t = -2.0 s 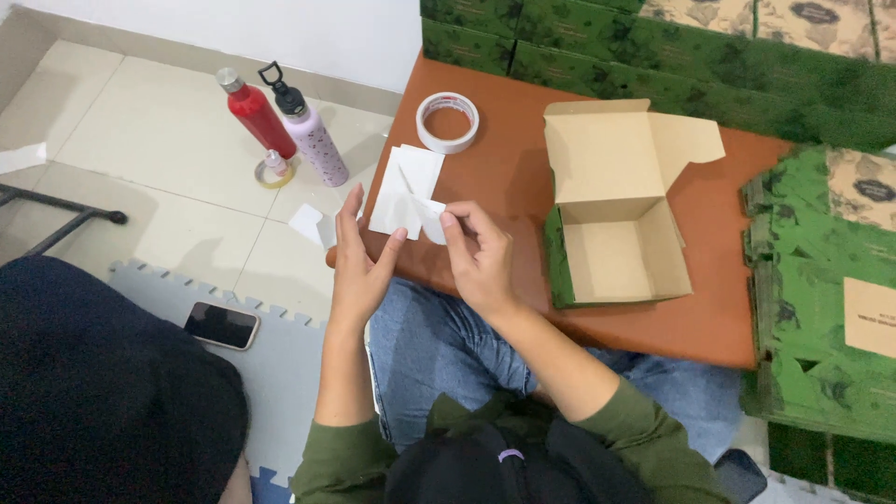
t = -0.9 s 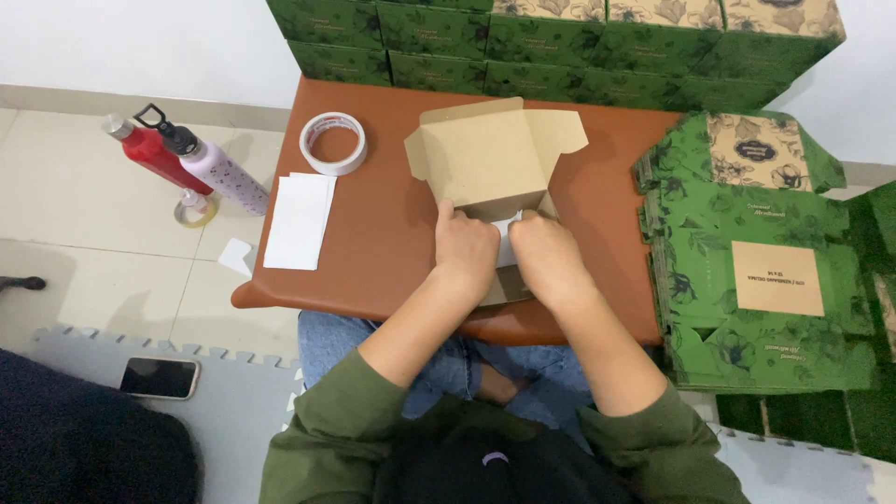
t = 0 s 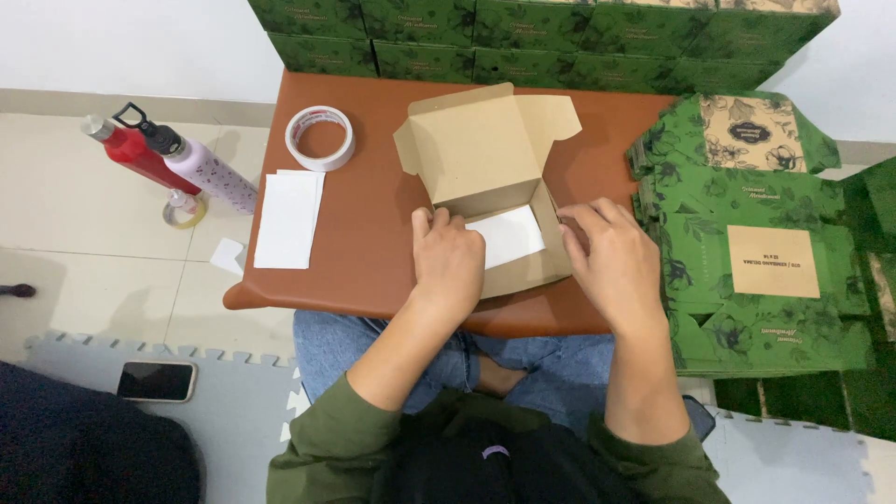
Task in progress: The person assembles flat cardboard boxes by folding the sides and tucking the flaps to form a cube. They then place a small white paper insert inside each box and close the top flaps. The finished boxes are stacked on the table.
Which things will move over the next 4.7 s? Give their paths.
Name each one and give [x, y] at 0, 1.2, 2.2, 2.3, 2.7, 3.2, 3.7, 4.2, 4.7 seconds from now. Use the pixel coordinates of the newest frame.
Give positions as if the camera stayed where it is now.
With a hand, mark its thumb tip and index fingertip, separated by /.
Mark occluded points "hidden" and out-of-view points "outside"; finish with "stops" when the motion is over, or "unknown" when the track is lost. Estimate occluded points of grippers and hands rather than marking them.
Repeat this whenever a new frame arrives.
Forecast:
green floral cardboard box: [497, 235] [496, 243] [507, 251] [506, 249] [501, 250] [495, 243] [493, 242] [502, 236] [560, 72]
left hand: [460, 254]/[465, 258] [430, 155]/[387, 113] [436, 276]/[429, 208] [437, 277]/[428, 207] [438, 283]/[447, 229] [446, 291]/[448, 268] [449, 288]/[449, 285] [443, 294]/[449, 280] [487, 129]/[485, 76]
right hand: [565, 231]/[558, 219] [576, 133]/[602, 106] [567, 270]/[571, 223] [568, 276]/[565, 226] [567, 267]/[562, 228] [562, 277]/[560, 258] [556, 283]/[551, 281] [552, 296]/[554, 283] [603, 152]/[619, 134]

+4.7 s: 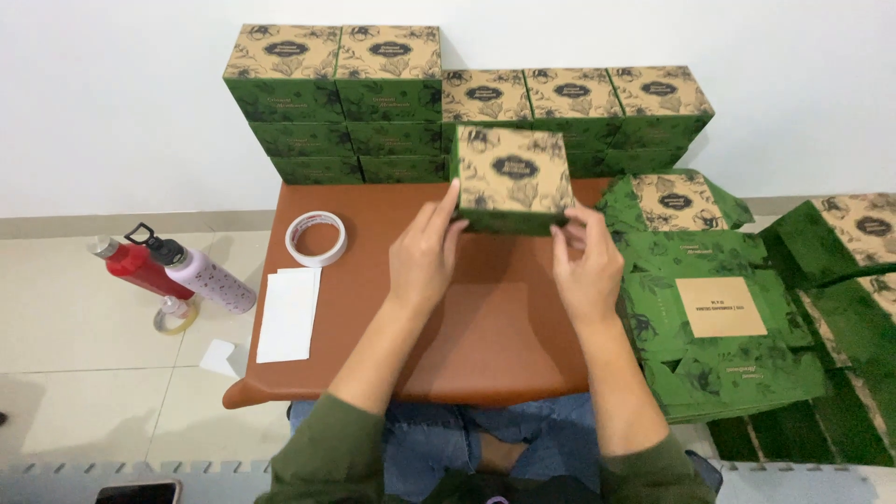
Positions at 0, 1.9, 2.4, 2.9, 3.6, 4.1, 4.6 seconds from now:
green floral cardboard box: [512, 178] [495, 101] stops
green die-cut cardboard box blank: [707, 291] [707, 291] [707, 291] [707, 291] [707, 291] [713, 297] [779, 253]
left hand: [462, 221]/[455, 183] [514, 433]/[520, 432] unknown
right hand: [558, 231]/[568, 216] [508, 344]/[511, 310] [510, 353]/[514, 323] [508, 355]/[510, 325] [650, 408]/[674, 370] [719, 410]/[715, 371] outside

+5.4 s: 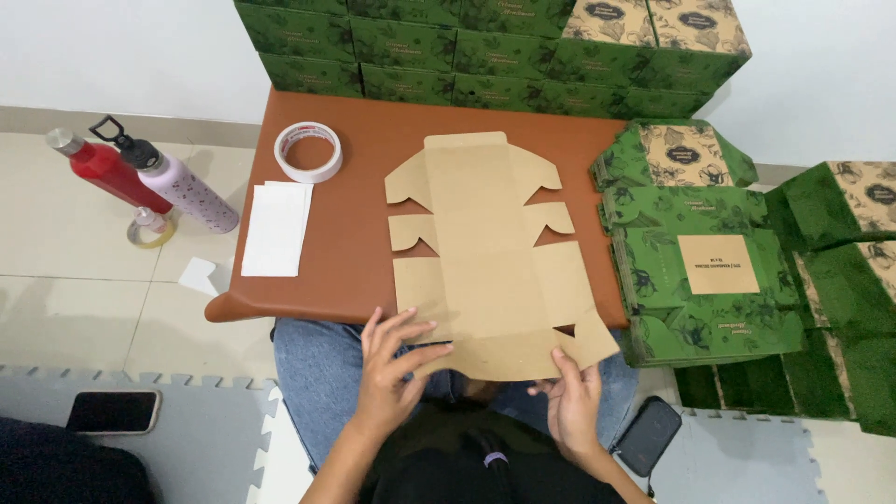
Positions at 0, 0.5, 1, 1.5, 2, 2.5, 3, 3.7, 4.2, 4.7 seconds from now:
green die-cut cardboard box blank: [486, 259] [490, 215] [488, 207] [491, 205] [482, 255] [464, 243] [473, 242] [474, 243] [494, 230] [439, 254]
left hand: [432, 360]/[448, 350] [430, 305]/[437, 297] [429, 265]/[420, 267] [422, 264]/[407, 263] [375, 301]/[373, 290] [479, 306]/[458, 255] [477, 278]/[458, 220] [483, 250]/[479, 213] [520, 259]/[508, 233] [442, 326]/[451, 320]
right hand: [558, 353]/[573, 334] [554, 312]/[604, 274] [468, 305]/[482, 256] [494, 286]/[508, 242] [559, 357]/[538, 323] [510, 290]/[525, 250] [520, 255]/[554, 212] [515, 209]/[506, 186] [570, 226]/[575, 226] [498, 278]/[471, 241]

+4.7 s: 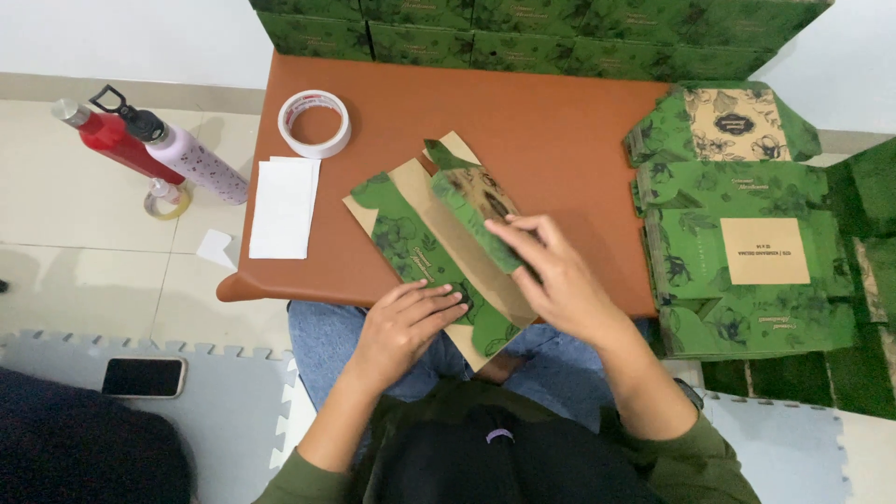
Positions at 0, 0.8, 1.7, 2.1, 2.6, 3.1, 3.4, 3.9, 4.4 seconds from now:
green die-cut cardboard box blank: [451, 245] [444, 245] [493, 160] [499, 189] [504, 183] [501, 184] [487, 181] stops
left hand: [454, 319]/[465, 312] [459, 322]/[469, 311] [467, 266]/[477, 254] [482, 305]/[495, 295] [485, 304]/[479, 285] [523, 298]/[522, 293] [522, 293]/[512, 272] [527, 291]/[519, 246] [452, 308]/[413, 276]
right hand: [517, 268]/[487, 228] [465, 314]/[457, 210] [579, 260]/[565, 250] [590, 293]/[621, 257] [543, 306]/[536, 287] [543, 290]/[563, 258] [548, 290]/[541, 259] [539, 212]/[515, 187] [519, 273]/[515, 235]

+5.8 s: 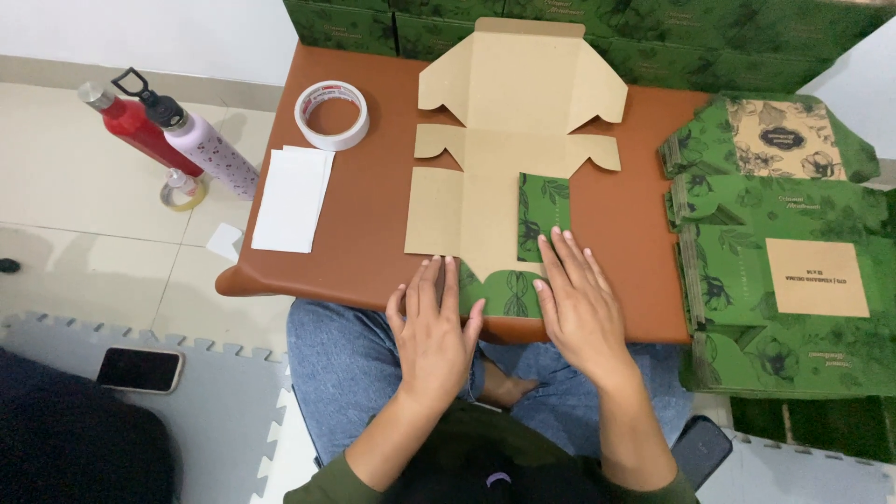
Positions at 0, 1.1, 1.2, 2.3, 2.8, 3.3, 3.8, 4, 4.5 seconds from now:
green die-cut cardboard box blank: [512, 179] [513, 180] [513, 179] [514, 233] [516, 225] [516, 224] [528, 226] [528, 225] [507, 211]
left hand: [483, 298]/[452, 261] [498, 250]/[486, 193] [510, 222]/[492, 170] [492, 241]/[471, 206] [479, 179]/[456, 150] [476, 182]/[499, 124] [500, 138]/[510, 114] [503, 140]/[497, 104] [418, 213]/[379, 203]
right hand: [536, 282]/[539, 241] [535, 285]/[538, 242] [535, 285]/[538, 243] [545, 263]/[549, 217] [552, 195]/[567, 166] [561, 193]/[556, 151] [561, 144]/[553, 99] [575, 134]/[566, 89] [671, 315]/[655, 257]

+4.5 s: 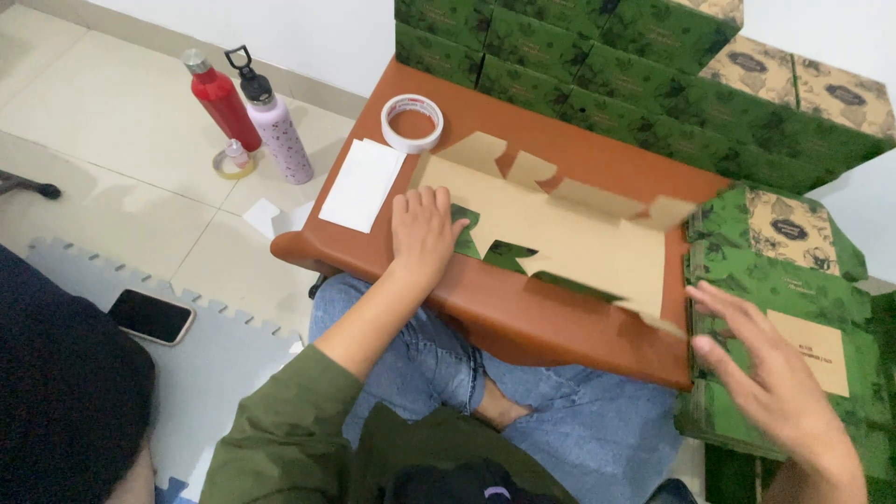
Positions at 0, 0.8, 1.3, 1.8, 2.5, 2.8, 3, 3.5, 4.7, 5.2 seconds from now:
green die-cut cardboard box blank: [549, 235] [549, 225] [546, 221] [538, 226] [580, 250] [555, 240] [554, 233] [553, 227] [560, 234] [564, 221]
left hand: [467, 221]/[437, 204] [573, 278]/[569, 275] [574, 277]/[571, 280] [601, 305]/[604, 304] [546, 365]/[562, 327] [491, 329]/[494, 319] [479, 311]/[480, 307] [498, 283]/[492, 287] [511, 284]/[505, 283] [525, 297]/[520, 282]
right hand: [695, 341]/[685, 292] [667, 330]/[647, 313] [624, 303]/[629, 300] [668, 309]/[637, 279] [554, 384]/[562, 360] [548, 308]/[546, 289] [540, 294]/[539, 294] [535, 290]/[536, 293] [562, 278]/[555, 278] [563, 283]/[543, 283]

